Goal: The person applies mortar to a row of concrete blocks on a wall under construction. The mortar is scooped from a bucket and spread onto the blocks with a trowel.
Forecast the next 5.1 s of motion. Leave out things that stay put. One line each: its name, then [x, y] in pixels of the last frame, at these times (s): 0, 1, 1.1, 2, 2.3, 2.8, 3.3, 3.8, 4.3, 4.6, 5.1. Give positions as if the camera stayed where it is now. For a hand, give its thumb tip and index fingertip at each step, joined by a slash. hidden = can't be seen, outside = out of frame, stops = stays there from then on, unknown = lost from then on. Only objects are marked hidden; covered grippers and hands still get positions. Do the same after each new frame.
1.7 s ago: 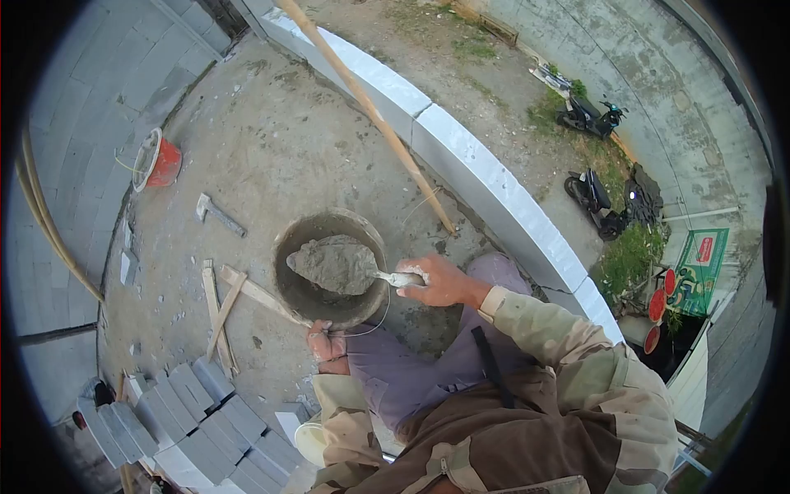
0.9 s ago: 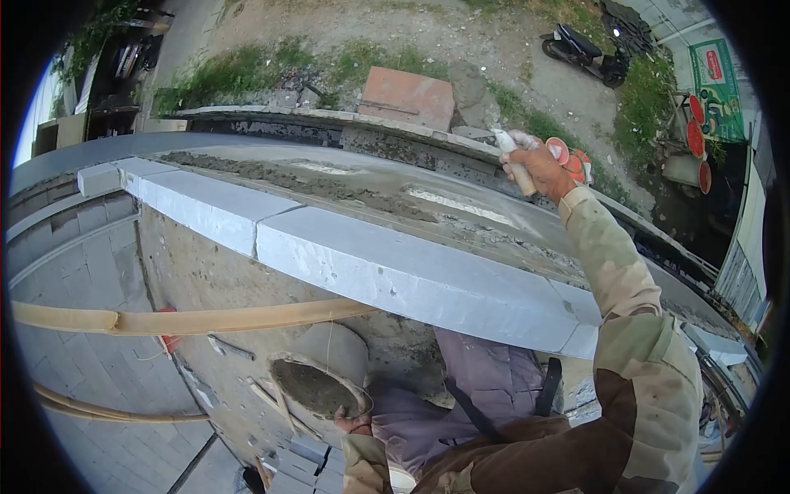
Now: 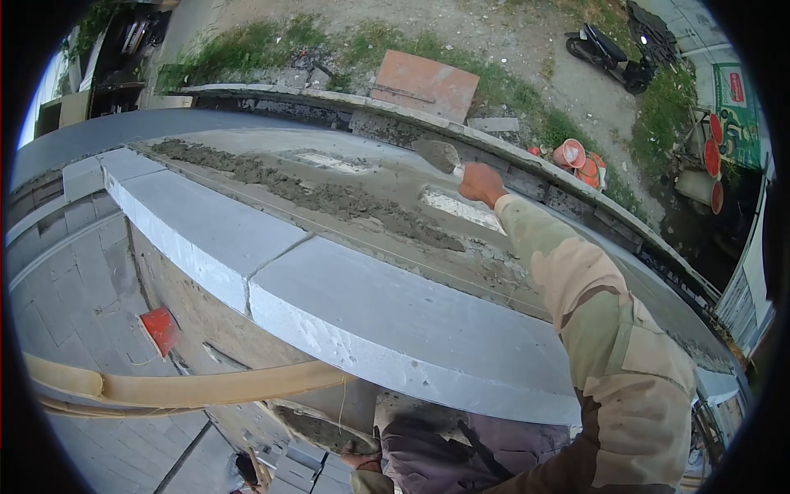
metal trowel: [443, 159] [377, 189] [380, 181] [499, 83] [354, 486] [378, 465] [401, 464] outside outside [585, 261] [622, 162]
mortar-caked grey bucket: [325, 417] [350, 434] [348, 435] [336, 408] [340, 407] [380, 467] [371, 479] [376, 463] [378, 435] [376, 421] [375, 424]
left hand: [346, 443]/[347, 430] [356, 447]/[358, 436] [354, 446]/[357, 435] [352, 440]/[349, 424] [370, 439]/[362, 430] [389, 478]/[367, 468] [370, 491]/[357, 473] [391, 478]/[379, 469] [398, 463]/[391, 451] [399, 450]/[394, 438] [402, 455]/[397, 439]
right hand: [467, 182]/[468, 172] [394, 188]/[398, 194] [403, 183]/[404, 190] [524, 159]/[529, 139] outside [402, 469]/[398, 465] [415, 470]/[422, 454] outside outside [615, 307]/[602, 281] [611, 217]/[611, 201]

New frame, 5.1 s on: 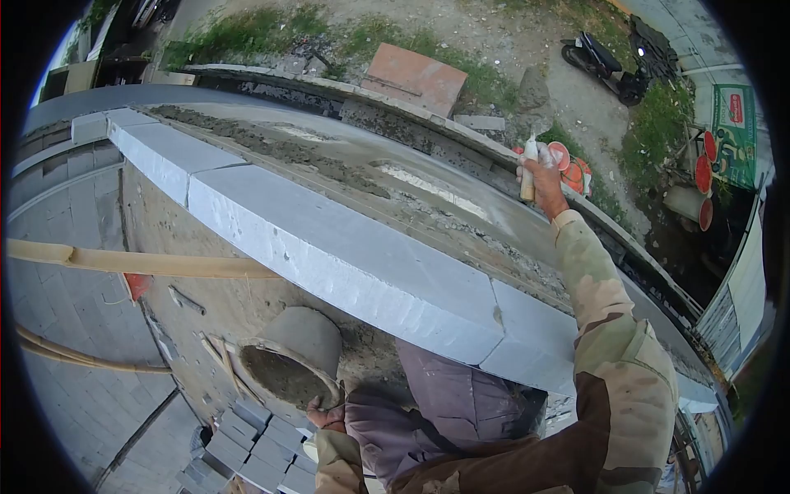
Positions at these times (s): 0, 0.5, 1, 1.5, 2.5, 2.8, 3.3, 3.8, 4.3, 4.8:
metal trowel: [533, 105] [489, 124] [262, 331] [301, 378] [308, 416] [294, 428] [417, 178] [543, 139] [439, 157] [429, 181]
mortar-caked grey bucket: [294, 361] [293, 361] [309, 352] [297, 401] [303, 404] [316, 387] [320, 383] stops
left hand: [315, 398]/[315, 383] [314, 398]/[312, 383] [332, 395]/[327, 389] [310, 424]/[292, 407] [308, 435]/[306, 416] [340, 418]/[331, 406] [342, 413]/[340, 401] [343, 416]/[343, 401] stops
right hand: [523, 157]/[526, 145] [491, 172]/[499, 150] [331, 372]/[301, 351] [329, 386]/[327, 379] [341, 430]/[342, 419] [329, 441]/[332, 435] [488, 249]/[471, 212] [516, 177]/[529, 162] [462, 176]/[471, 173] [449, 189]/[456, 190]

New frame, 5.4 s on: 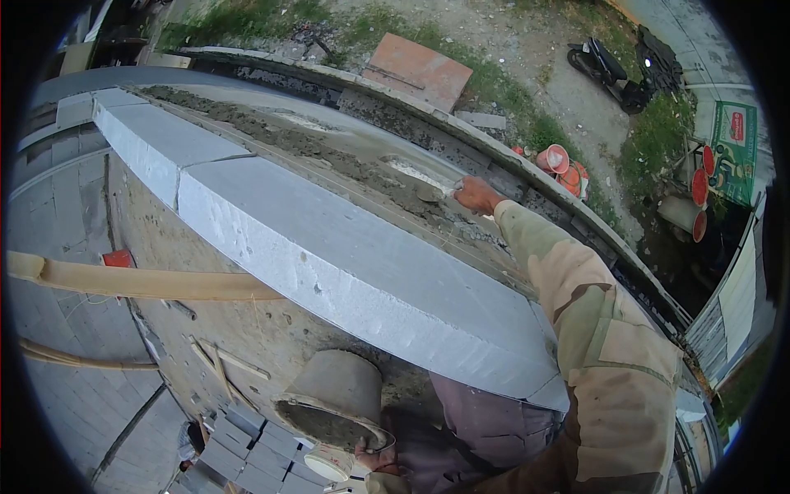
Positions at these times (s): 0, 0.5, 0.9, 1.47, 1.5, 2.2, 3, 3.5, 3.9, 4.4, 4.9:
metal trowel: [431, 194] [425, 173] [395, 163] [397, 120] [399, 119] [339, 453] [349, 450] [349, 454] [370, 451] [360, 459] [364, 466]
mortar-caked grey bucket: [333, 403] [335, 405] [337, 409] [340, 402] [338, 402] [340, 430] [361, 450] [359, 441] [366, 448] [372, 454] [370, 444]
left hand: [360, 441]/[359, 427] [362, 441]/[369, 426] [357, 434]/[360, 420] [359, 437]/[360, 423] [359, 437]/[359, 423] [365, 454]/[350, 441] [366, 462]/[344, 451] [365, 457]/[341, 446] [371, 463]/[345, 451] [380, 466]/[352, 456] [372, 459]/[351, 451]
right hand: [453, 193]/[464, 192] [449, 176]/[455, 171] [415, 165]/[424, 161] [436, 143]/[441, 126] [443, 143]/[449, 125] [372, 460]/[358, 453] [392, 458]/[391, 450] [385, 459]/[376, 450] [413, 455]/[406, 447] [409, 464]/[404, 457] [412, 472]/[406, 464]

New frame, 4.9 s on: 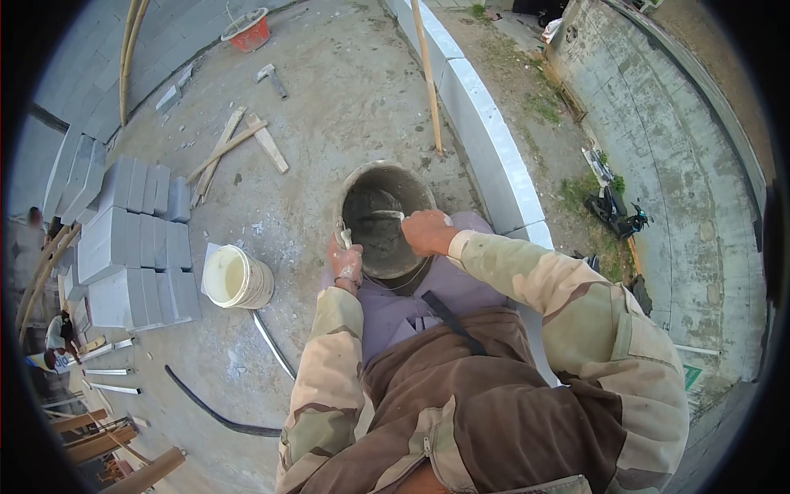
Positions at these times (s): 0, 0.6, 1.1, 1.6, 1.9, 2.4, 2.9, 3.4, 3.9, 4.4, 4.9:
metal trowel: [386, 215] [396, 200] [401, 235] [386, 251] [375, 239] [389, 223] [394, 239] [383, 232] [360, 213] [480, 149] [588, 203]
mortar-caked grey bucket: [386, 221] [388, 221] [391, 223] [389, 223] [383, 219] [387, 220] [387, 218] [373, 216] [360, 218] [366, 194] [367, 188]
left hand: [357, 247]/[346, 227] [375, 248]/[357, 225] [374, 249]/[358, 224] [364, 251]/[352, 227] [354, 246]/[342, 225] [360, 245]/[349, 223] [366, 230]/[352, 217] [339, 234]/[335, 231] [336, 246]/[333, 238] [346, 230]/[348, 222] [361, 218]/[359, 212]
right hand: [421, 246]/[419, 239] [427, 240]/[427, 234] [423, 262]/[421, 259] [404, 251]/[398, 259] [407, 237]/[402, 250] [420, 235]/[418, 229] [413, 257]/[419, 254] [411, 255]/[418, 259] [385, 241]/[393, 248] [510, 195]/[506, 203] [586, 230]/[583, 229]

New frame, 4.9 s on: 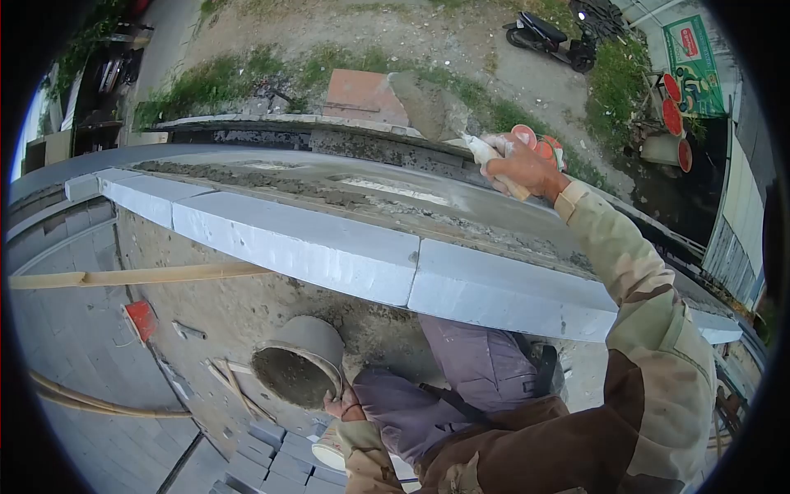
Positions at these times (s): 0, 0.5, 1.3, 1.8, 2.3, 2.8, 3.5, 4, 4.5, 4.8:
metal trowel: [443, 119] [498, 124] [411, 162] [388, 172] [380, 203] [437, 199] [314, 393] [320, 392] [331, 405] [315, 405]
mortar-caked grey bucket: [300, 363] [300, 364] [299, 365] [299, 364] [299, 363] [299, 366] [313, 399] [303, 395] [308, 393] [300, 402]
left hand: [323, 389]/[319, 379] [325, 393]/[325, 377] [327, 395]/[325, 381] [328, 396]/[326, 380] [329, 393]/[328, 377] [330, 393]/[329, 379] [330, 416]/[296, 402] [309, 412]/[283, 395] [306, 418]/[296, 403] [302, 427]/[299, 413]
right hand: [484, 170]/[480, 161] [515, 165]/[509, 157] [438, 176]/[439, 172] [410, 186]/[413, 182] [400, 198]/[410, 187] [459, 178]/[464, 179] [347, 395]/[336, 385] [345, 392]/[348, 386] [350, 405]/[357, 395] [344, 411]/[347, 403]

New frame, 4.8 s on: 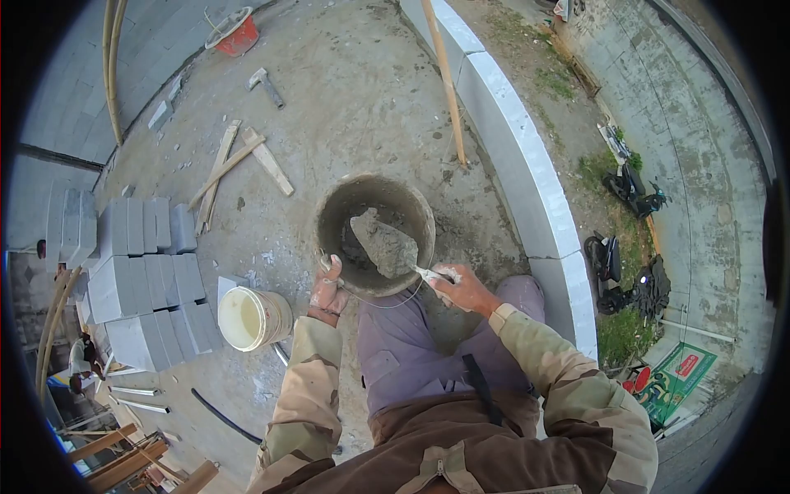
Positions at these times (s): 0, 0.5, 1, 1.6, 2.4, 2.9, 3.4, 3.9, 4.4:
metal trowel: [395, 252] [526, 218] [601, 255] [554, 264] [547, 259] [545, 271] [545, 257] [538, 246] [531, 225]
mortar-caked grey bucket: [375, 235] [418, 235] [405, 227] [403, 227] [396, 233] [394, 234] [399, 234] [394, 237] [390, 237]
left hand: [336, 255]/[342, 243] [396, 262]/[397, 252] [389, 254]/[389, 250] [392, 254]/[390, 247] [392, 262]/[386, 255] [389, 263]/[383, 254] [396, 262]/[390, 255] [389, 265]/[383, 256] [388, 265]/[381, 259]
right hand: [430, 282]/[428, 281] [558, 259]/[550, 266] [600, 286]/[597, 278] [564, 292]/[568, 281] [561, 273]/[553, 276] [562, 283]/[559, 280] [552, 275]/[554, 274] [547, 262]/[546, 263] [540, 239]/[537, 243]

